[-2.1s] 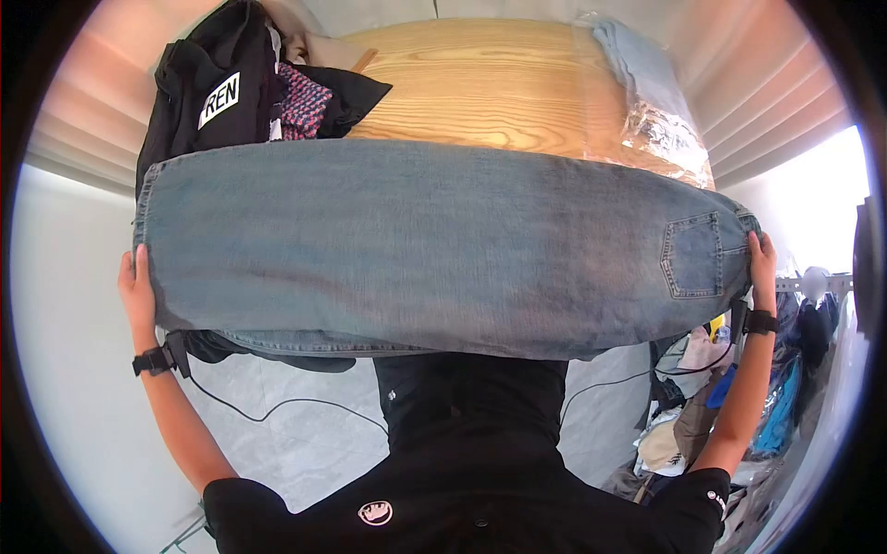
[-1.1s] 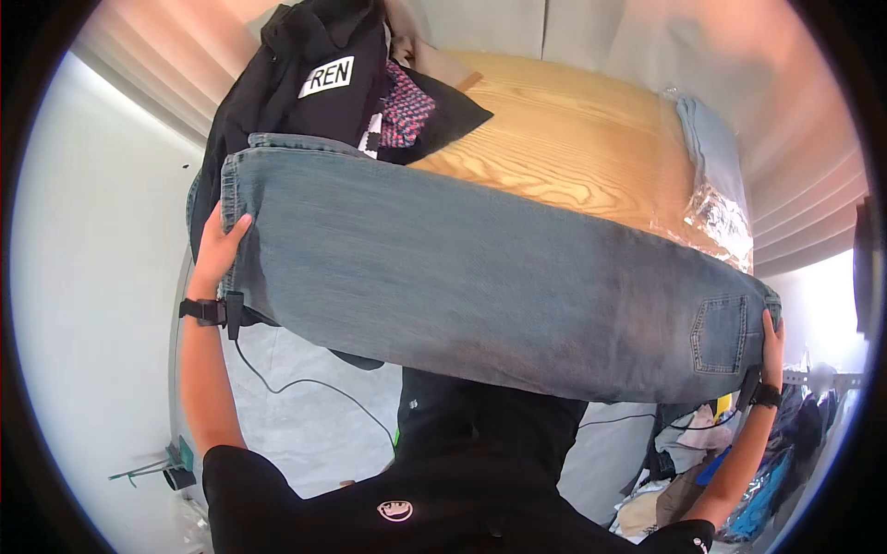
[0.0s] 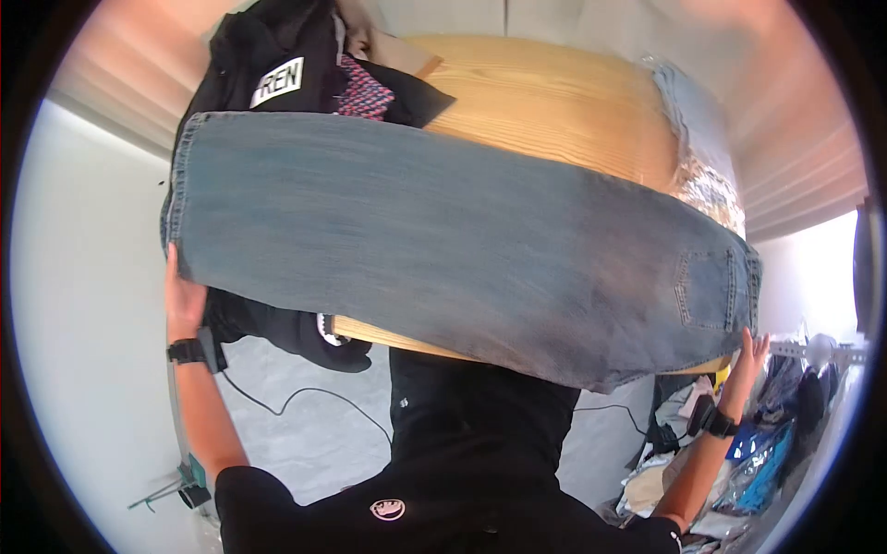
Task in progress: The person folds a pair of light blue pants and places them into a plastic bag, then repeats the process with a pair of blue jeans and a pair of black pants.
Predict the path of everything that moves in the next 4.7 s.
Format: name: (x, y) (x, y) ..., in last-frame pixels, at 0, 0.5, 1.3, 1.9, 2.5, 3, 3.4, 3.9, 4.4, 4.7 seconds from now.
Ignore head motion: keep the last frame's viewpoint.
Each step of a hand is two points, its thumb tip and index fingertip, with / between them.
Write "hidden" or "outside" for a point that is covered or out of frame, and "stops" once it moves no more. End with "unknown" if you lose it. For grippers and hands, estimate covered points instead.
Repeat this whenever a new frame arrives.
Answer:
blue jeans: (478, 252) (480, 250) (522, 262) (521, 258) (560, 293) (607, 296) (553, 272) (567, 287) (581, 299) (585, 303)
left hand: (171, 244)/(194, 233) (192, 288)/(204, 259) (213, 272)/(203, 256) (201, 267)/(218, 247) (247, 262)/(268, 233) (346, 258)/(363, 220) (364, 249)/(384, 231) (421, 261)/(393, 230) (414, 251)/(400, 229) (408, 246)/(395, 235)
right hand: (746, 336)/(763, 331) (742, 357)/(737, 356) (746, 357)/(742, 329) (736, 338)/(735, 323) (787, 395)/(795, 383) unknown

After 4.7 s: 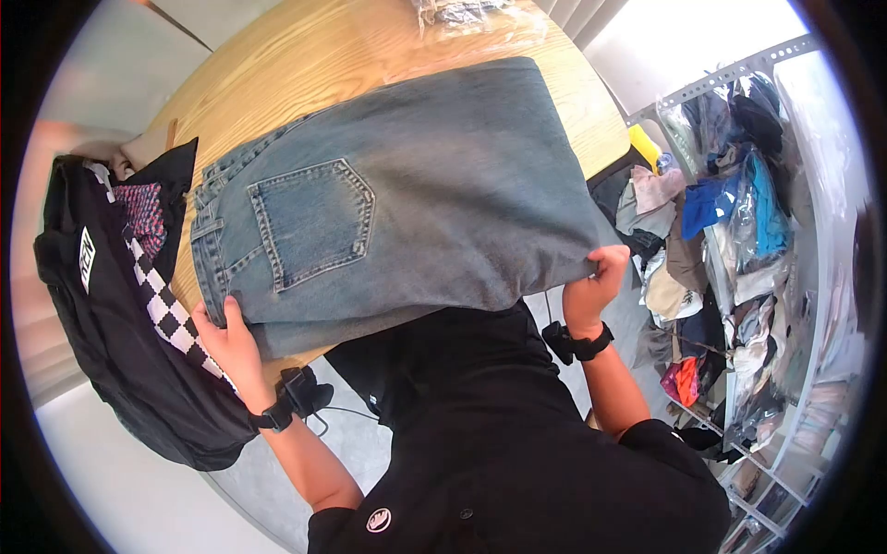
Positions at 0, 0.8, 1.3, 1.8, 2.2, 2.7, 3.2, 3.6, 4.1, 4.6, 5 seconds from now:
blue jeans: (402, 208) (320, 210) (326, 223) (313, 225) (300, 231) (302, 225) (321, 218) (303, 228) (317, 213) (349, 206) (291, 238)
left hand: (226, 297)/(216, 296) (177, 280)/(164, 271) (473, 350)/(492, 327) (362, 341)/(330, 294) (285, 289)/(240, 257) (284, 299)/(254, 263) (344, 289)/(311, 256) (334, 300)/(304, 266) (243, 260)/(232, 210) (220, 279)/(195, 253) (209, 344)/(234, 310)
right hand: (580, 257)/(588, 253) (516, 237)/(526, 190) (470, 119)/(459, 70) (472, 87)/(471, 72) (435, 292)/(391, 230) (479, 267)/(460, 224) (462, 90)/(468, 78) (440, 175)/(402, 132) (489, 250)/(513, 172) (582, 198)/(549, 185) (473, 302)/(430, 176)

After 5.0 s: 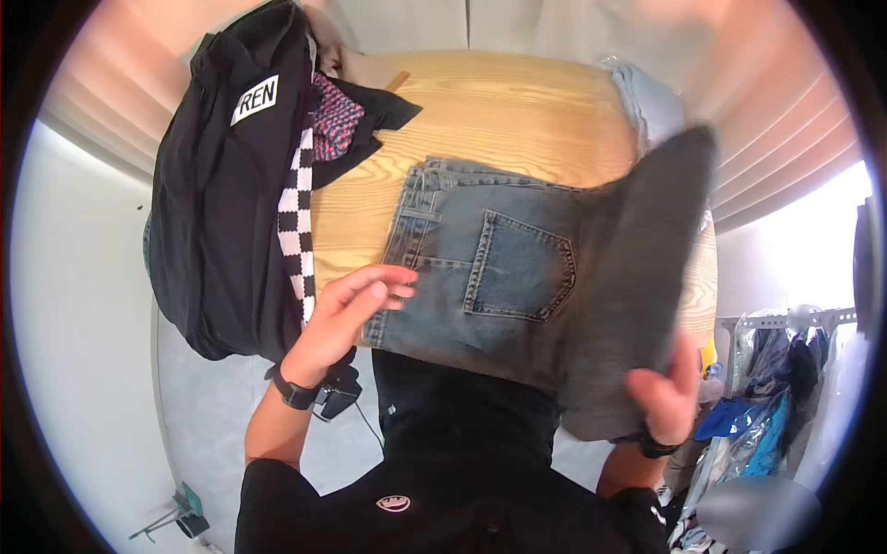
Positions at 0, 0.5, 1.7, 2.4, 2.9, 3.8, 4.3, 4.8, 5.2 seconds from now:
blue jeans: (541, 277) (466, 268) (468, 269) (467, 264) (474, 263) (464, 260) (464, 267) stops
left hand: (381, 285)/(408, 274) (397, 275)/(388, 239) (435, 220)/(436, 157) (400, 289)/(374, 231) (415, 139)/(429, 142) (406, 137)/(410, 142) (421, 164)/(430, 157) (424, 167)/(403, 167) (422, 161)/(413, 147)
right hand: (638, 385)/(644, 307) (489, 304)/(493, 236) (487, 334)/(515, 267) (532, 243)/(569, 191) (567, 176)/(564, 181) (559, 179)/(562, 187) (550, 187)/(560, 190) (552, 186)/(561, 196) (552, 183)/(559, 189)

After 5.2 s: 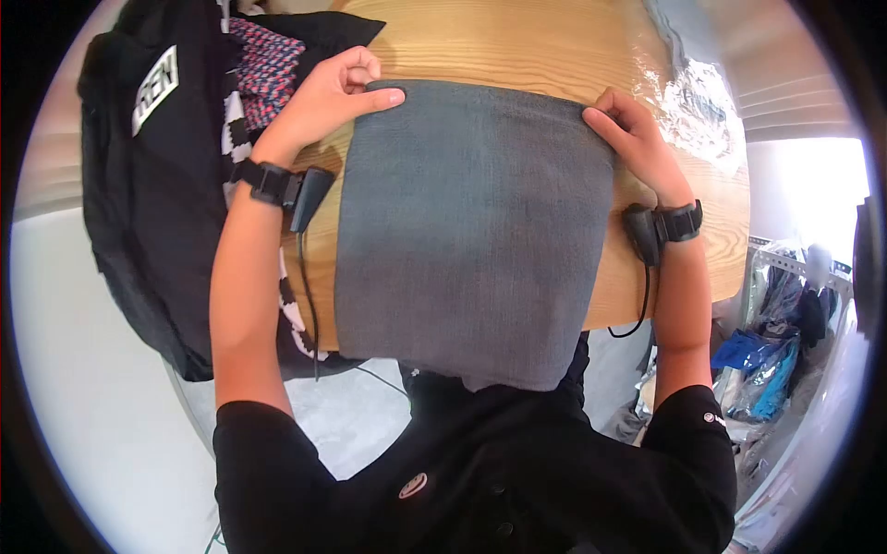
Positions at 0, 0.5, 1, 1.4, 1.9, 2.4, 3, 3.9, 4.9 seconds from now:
blue jeans: (471, 231) (484, 255) (503, 237) (518, 242) (528, 251) (518, 232) (564, 234) (530, 229) (549, 239)
left hand: (396, 99)/(380, 80) (366, 310)/(353, 271) (506, 376)/(508, 366) (525, 340)/(554, 323) (502, 366)/(522, 331) (457, 339)/(505, 299) (524, 347)/(542, 310) (553, 336)/(565, 296) (458, 283)/(442, 235)
right hand: (587, 116)/(593, 122) (549, 395)/(587, 325) (583, 365)/(588, 338) (552, 403)/(564, 327) (560, 414)/(570, 334) (561, 394)/(555, 349) (838, 370)/(850, 366) unknown

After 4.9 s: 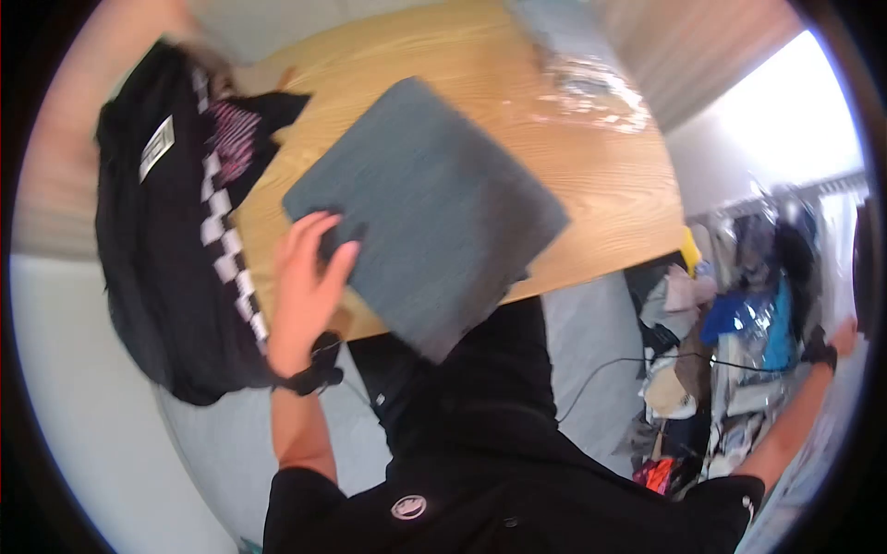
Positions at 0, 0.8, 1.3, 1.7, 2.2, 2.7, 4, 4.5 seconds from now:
blue jeans: (425, 215) (428, 218) (438, 219) (466, 247) (414, 288) (409, 308) (478, 461) (469, 411)
clear plastic bag: (838, 277) (843, 278) (849, 308) (751, 333) (501, 110) (367, 142) stops
left hand: (350, 252)/(336, 221) (348, 265)/(337, 235) (363, 275)/(349, 239) (460, 269)/(479, 212) (363, 268)/(333, 246) (350, 346)/(331, 326) (444, 353)/(438, 281) (460, 403)/(468, 328)

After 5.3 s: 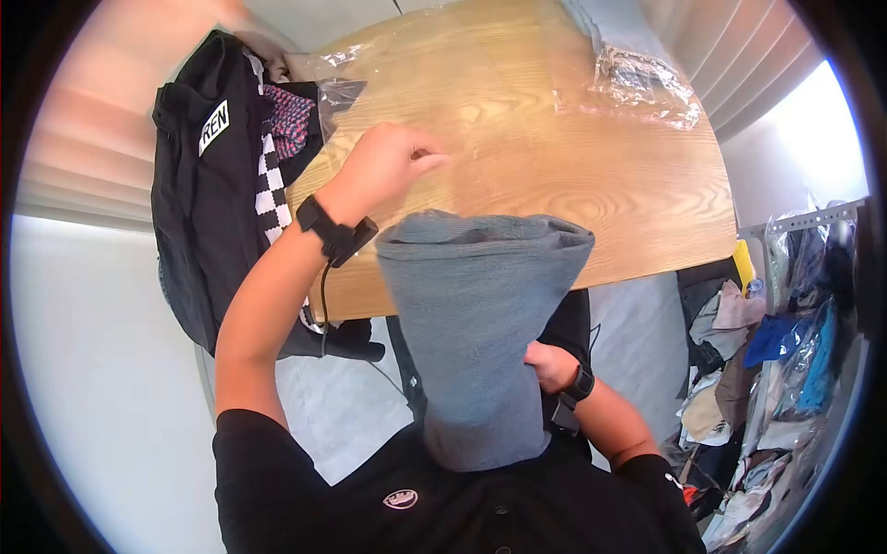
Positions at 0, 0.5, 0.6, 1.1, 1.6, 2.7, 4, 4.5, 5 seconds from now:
blue jeans: (481, 325) (479, 298) (486, 281) (530, 249) (480, 180) (404, 185) (416, 183) (379, 181) (341, 192)
clear plastic bag: (423, 118) (462, 104) (477, 113) (540, 104) (488, 119) (393, 145) (409, 148) (373, 170) (349, 188)
left hand: (442, 162)/(435, 158) (424, 216)/(434, 194) (445, 264)/(457, 246) (456, 332)/(453, 235) (417, 264)/(372, 180) (357, 224)/(401, 208) (369, 231)/(399, 215) (355, 263)/(379, 237) (326, 288)/(334, 232)
right hand: (516, 352)/(465, 335) (507, 273)/(457, 282) (511, 268)/(463, 272) (552, 273)/(503, 266) (481, 172)/(497, 178) (409, 180)/(418, 123) (476, 270)/(437, 204) (442, 204)/(406, 166) (441, 225)/(411, 177)

